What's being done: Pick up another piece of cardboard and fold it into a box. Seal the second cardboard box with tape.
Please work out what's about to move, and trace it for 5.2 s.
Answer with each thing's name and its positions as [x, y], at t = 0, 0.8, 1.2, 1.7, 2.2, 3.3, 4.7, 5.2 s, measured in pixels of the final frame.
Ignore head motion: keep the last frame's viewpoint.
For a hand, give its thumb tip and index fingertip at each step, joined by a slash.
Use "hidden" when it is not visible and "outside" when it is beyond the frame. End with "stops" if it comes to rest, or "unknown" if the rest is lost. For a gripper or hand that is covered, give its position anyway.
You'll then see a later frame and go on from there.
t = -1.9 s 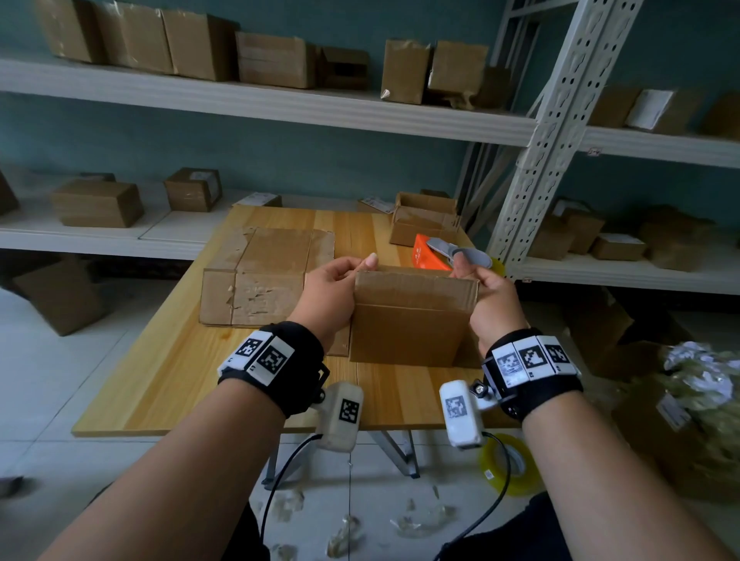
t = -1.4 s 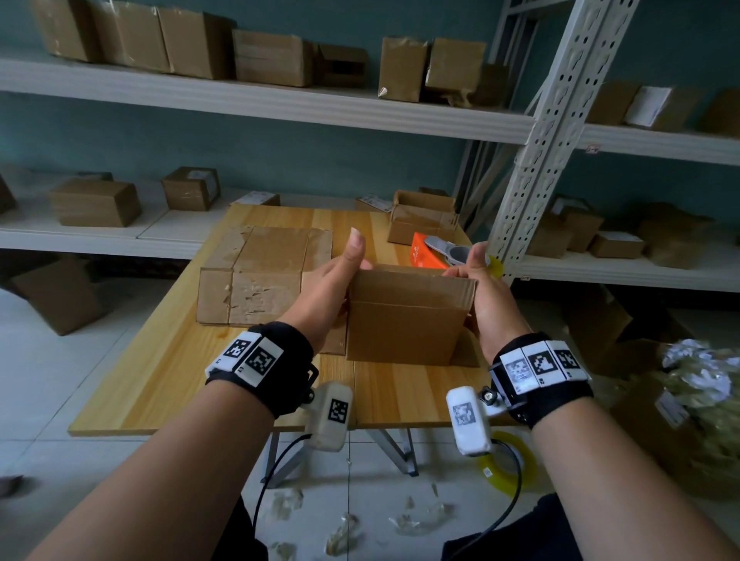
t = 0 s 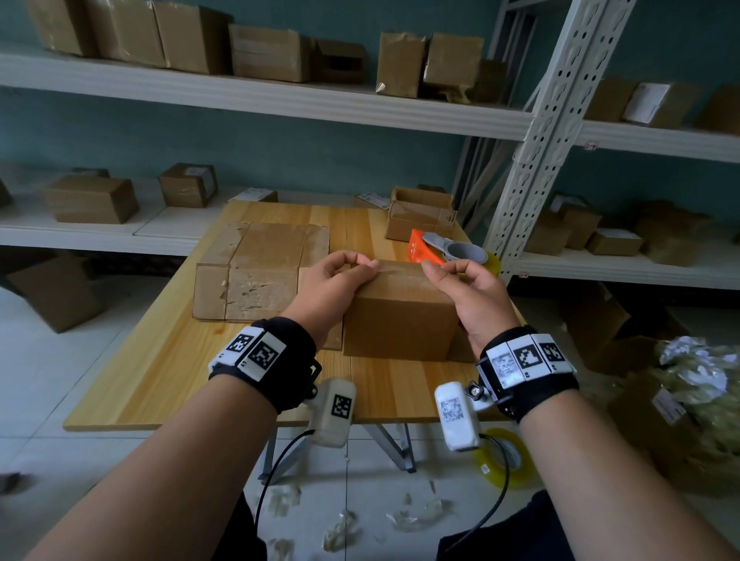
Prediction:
small brown cardboard box: [400, 313] [384, 303] [366, 272] stops
orange tape dispenser with tape roll: [451, 251] [451, 251] [451, 251] [451, 251] [450, 260] [505, 289] [463, 327] [453, 337]
left hand: [377, 257]/[377, 265] [376, 232]/[377, 222] [395, 254]/[408, 246] [501, 261]/[494, 262] [487, 246]/[477, 257] [491, 275]/[474, 292] [402, 279]/[410, 302] [392, 295]/[398, 305]
right hand: [423, 262]/[435, 271] [410, 246]/[418, 257] [436, 240]/[437, 233] [513, 252]/[496, 258] [460, 250]/[462, 247] [524, 262]/[500, 293] [458, 307]/[464, 318] [444, 314]/[455, 322]

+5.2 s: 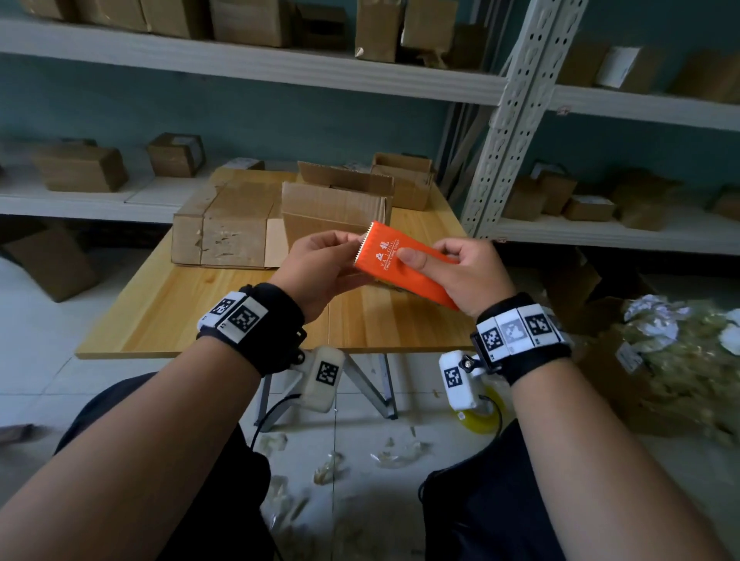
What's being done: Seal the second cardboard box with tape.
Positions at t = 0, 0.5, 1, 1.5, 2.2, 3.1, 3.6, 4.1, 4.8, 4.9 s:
orange tape dispenser with tape roll: [407, 266] [394, 274] [390, 270] [388, 277] [390, 286] [393, 289] [403, 291] [432, 299] [439, 285] [436, 281]
strip of clear tape: hidden hidden hidden hidden hidden hidden [351, 265] [323, 263] [345, 260] [360, 268]
left hand: [362, 240]/[368, 249] [365, 240]/[370, 245] [363, 236]/[369, 244] [360, 240]/[365, 246] [359, 244]/[363, 247] [362, 249]/[363, 254] [330, 244]/[331, 243] [240, 224]/[244, 223] [268, 249]/[272, 248] [302, 271]/[304, 270]
right hand: [403, 251]/[417, 264] [398, 251]/[417, 240] [396, 251]/[423, 272] [388, 257]/[421, 275] [388, 264]/[423, 277] [393, 277]/[429, 280] [403, 281]/[438, 285] [427, 296]/[463, 297] [421, 270]/[462, 288] [416, 269]/[461, 283]

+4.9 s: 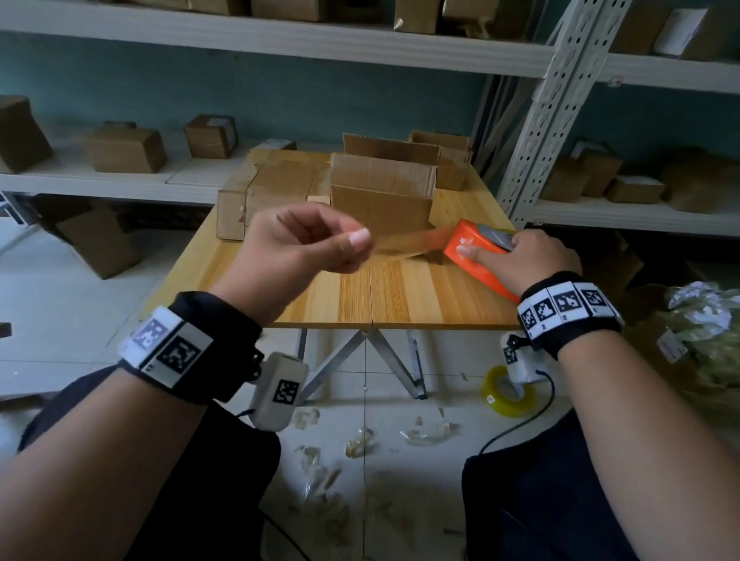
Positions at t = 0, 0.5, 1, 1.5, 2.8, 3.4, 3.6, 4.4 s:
small brown cardboard box: [383, 198] [383, 198] [383, 198] [383, 198] [383, 198] [401, 188] [395, 188] [387, 191]
orange tape dispenser with tape roll: [486, 257] [477, 243] [529, 220] stops
strip of clear tape: [407, 243] [465, 253] [389, 236] [364, 234] [434, 104] [405, 137] [396, 139] [383, 149]
left hand: [359, 241]/[359, 241] [439, 253]/[442, 254] [377, 204]/[384, 214] [329, 168]/[329, 166] [352, 70]/[357, 71] [351, 121]/[352, 127] [354, 127]/[356, 132] [314, 141]/[314, 138]
right hand: [460, 246]/[504, 262] [445, 238]/[495, 249] [440, 218]/[423, 204] [393, 259]/[391, 266] [516, 110]/[518, 113] [464, 115]/[464, 125] [449, 122]/[453, 127] [451, 134]/[451, 134]

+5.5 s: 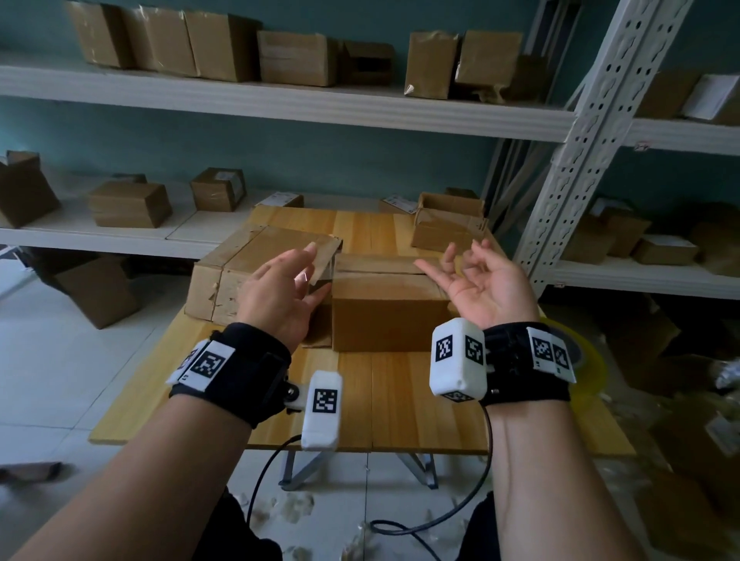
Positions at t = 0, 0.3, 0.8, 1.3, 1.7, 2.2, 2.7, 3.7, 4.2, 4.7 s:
small brown cardboard box: [388, 304] [389, 304] [389, 304] [389, 305] [386, 301] [389, 304] [402, 311] [401, 321] [393, 318] [384, 319]
strip of clear tape: [391, 260] [391, 265] [395, 266] [396, 267] [392, 261] [396, 267] [403, 273] [421, 251] [374, 204] [371, 204]
left hand: [316, 250]/[305, 252] [322, 262]/[311, 259] [332, 257]/[312, 258] [335, 262]/[313, 263] [315, 265]/[309, 266] [330, 269]/[327, 274] [342, 293]/[304, 259] [391, 299]/[374, 270] stops
right hand: [465, 242]/[475, 231] [472, 244]/[477, 234] [474, 248]/[475, 238] [473, 247]/[474, 247] [467, 259]/[480, 256] [469, 266]/[475, 260] [478, 268]/[482, 262] [485, 214]/[506, 204] [388, 119]/[415, 95] [361, 114]/[383, 97]

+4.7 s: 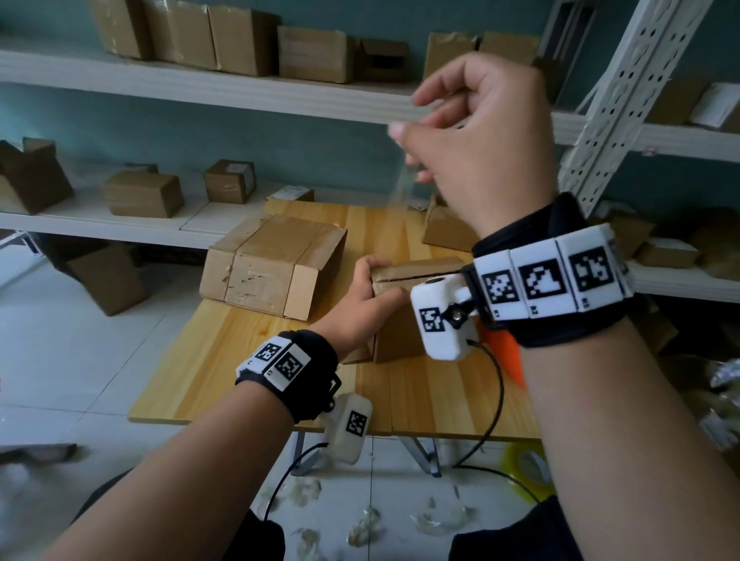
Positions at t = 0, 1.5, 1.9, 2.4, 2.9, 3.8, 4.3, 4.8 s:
small brown cardboard box: [402, 312] [401, 312] [424, 312] [419, 318] [420, 319] [409, 319] stops
strip of clear tape: [399, 202] [395, 202] [455, 239] [441, 263] [432, 278] [419, 286] [420, 290] [413, 286]
left hand: [410, 291]/[393, 261] [415, 291]/[395, 269] [410, 291]/[397, 266] [404, 294]/[393, 273] [406, 300]/[391, 274] [390, 295]/[376, 255] [381, 287]/[381, 269] [382, 284]/[362, 262]
right hand: [399, 120]/[421, 104] [412, 115]/[427, 93] [520, 189]/[537, 176] [512, 241]/[522, 239] [503, 265]/[507, 254] [485, 284]/[492, 276] [488, 300]/[503, 289] [480, 310]/[471, 299]

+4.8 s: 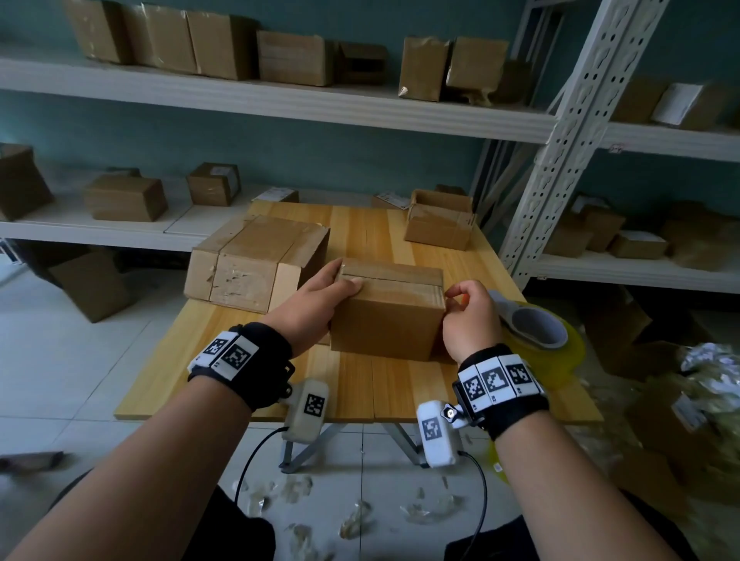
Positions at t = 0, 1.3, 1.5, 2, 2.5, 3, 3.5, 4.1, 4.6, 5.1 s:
left hand: [362, 279]/[344, 259] [367, 275]/[364, 276] [362, 269]/[363, 269] [377, 273]/[357, 280] [376, 273]/[362, 283] [345, 254]/[345, 262] [349, 247]/[353, 275] [387, 258]/[350, 284] [380, 263]/[351, 268] [358, 241]/[343, 245]
right hand: [457, 301]/[449, 292] [457, 298]/[434, 282] [461, 293]/[448, 277] [453, 250]/[424, 302] [452, 253]/[432, 281] [444, 260]/[435, 286] [435, 262]/[434, 300] [419, 259]/[424, 291] [397, 252]/[424, 279] [371, 262]/[420, 288]

